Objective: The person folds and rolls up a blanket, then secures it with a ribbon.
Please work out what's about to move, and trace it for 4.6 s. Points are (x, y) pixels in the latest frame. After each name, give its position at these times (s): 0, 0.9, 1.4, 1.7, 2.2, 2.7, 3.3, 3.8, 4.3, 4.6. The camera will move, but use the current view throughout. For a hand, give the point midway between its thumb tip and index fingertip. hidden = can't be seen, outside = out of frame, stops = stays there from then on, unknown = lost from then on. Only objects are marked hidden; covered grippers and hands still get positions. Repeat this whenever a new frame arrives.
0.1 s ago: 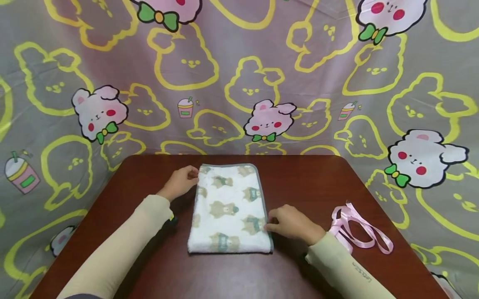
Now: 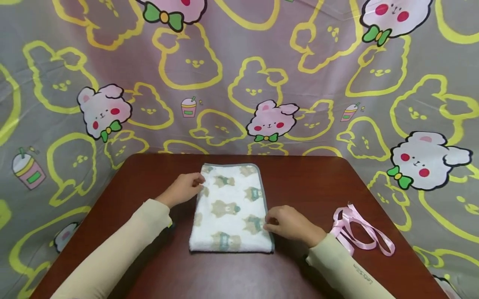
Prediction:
left hand: (205, 185) (200, 253) (194, 248) (194, 245) (193, 242) (199, 235) (198, 229) stops
right hand: (265, 228) (259, 244) (262, 241) (261, 240) (263, 238) (265, 233) (264, 225) stops

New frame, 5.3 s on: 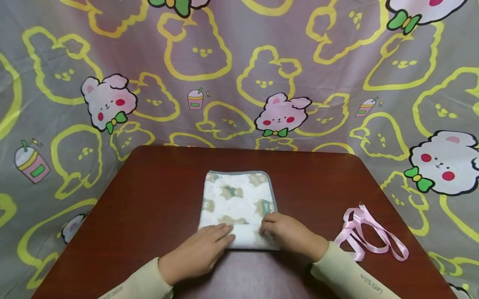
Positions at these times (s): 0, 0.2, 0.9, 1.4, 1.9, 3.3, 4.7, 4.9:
white bear-print blanket: (238, 209) (238, 209) (240, 211) (240, 212) (241, 211) (240, 216) (240, 221) (240, 220)
left hand: (225, 241) (233, 248) (224, 247) (207, 238) (207, 236) (207, 233) (206, 226) (213, 233)
right hand: (266, 234) (253, 238) (259, 244) (271, 239) (271, 238) (274, 222) (271, 223) (272, 228)

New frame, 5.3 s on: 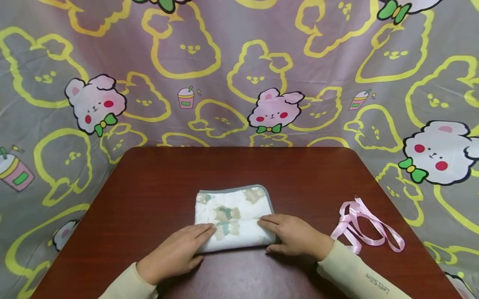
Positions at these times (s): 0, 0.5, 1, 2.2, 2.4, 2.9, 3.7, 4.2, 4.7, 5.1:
left hand: (209, 243) (206, 237) (203, 240) (202, 238) (200, 236) (200, 223) (198, 227) (198, 216) (222, 223) (222, 222)
right hand: (262, 236) (265, 231) (266, 233) (270, 229) (268, 222) (268, 209) (265, 211) (263, 201) (245, 211) (242, 218)

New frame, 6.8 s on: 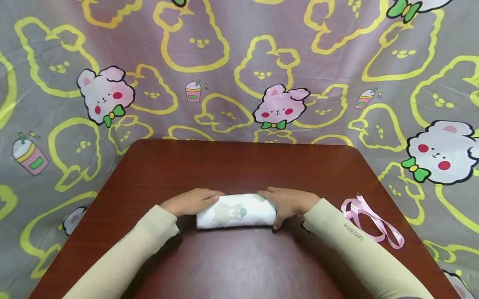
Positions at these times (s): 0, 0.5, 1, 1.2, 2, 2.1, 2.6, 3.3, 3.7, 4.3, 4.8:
pink satin ribbon: (368, 221) (368, 221) (368, 221) (368, 221) (368, 221) (368, 221) (368, 221) (368, 221) (368, 221) (368, 221) (352, 247)
left hand: (222, 197) (218, 210) (219, 225) (221, 228) (230, 236) (229, 236) (230, 237) (231, 238) (232, 227) (239, 220) (248, 220)
right hand: (264, 212) (265, 191) (267, 183) (263, 183) (249, 175) (248, 174) (246, 174) (249, 176) (270, 186) (324, 205) (340, 228)

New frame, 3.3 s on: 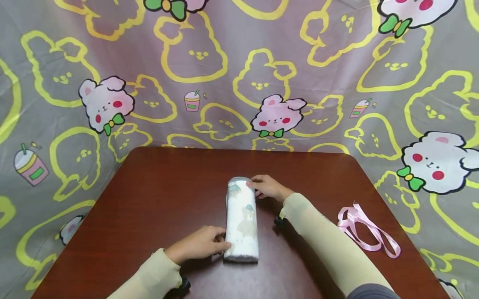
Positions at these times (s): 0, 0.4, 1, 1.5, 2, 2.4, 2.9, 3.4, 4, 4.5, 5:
pink satin ribbon: (364, 229) (364, 229) (364, 229) (347, 256) (326, 240) (312, 230) (306, 216) (309, 215) (310, 211) (305, 188) (276, 168)
left hand: (229, 246) (229, 235) (236, 228) (245, 228) (256, 228) (268, 229) (275, 231) (290, 232) (289, 219) (250, 171) (211, 145)
right hand: (247, 183) (267, 194) (321, 213) (337, 236) unknown

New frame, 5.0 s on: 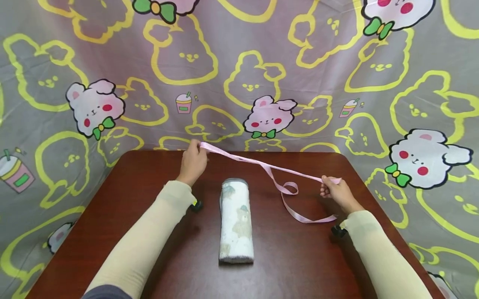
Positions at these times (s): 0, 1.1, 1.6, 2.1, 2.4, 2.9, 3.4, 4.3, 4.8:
pink satin ribbon: (268, 168) (235, 180) (236, 178) (235, 177) (235, 177) (236, 177) (236, 177) (234, 176) (252, 187)
left hand: (203, 146) (135, 162) unknown
right hand: (321, 183) (342, 194) (355, 195) (332, 169) (292, 184) (299, 190) (300, 195) (318, 174) (320, 180)

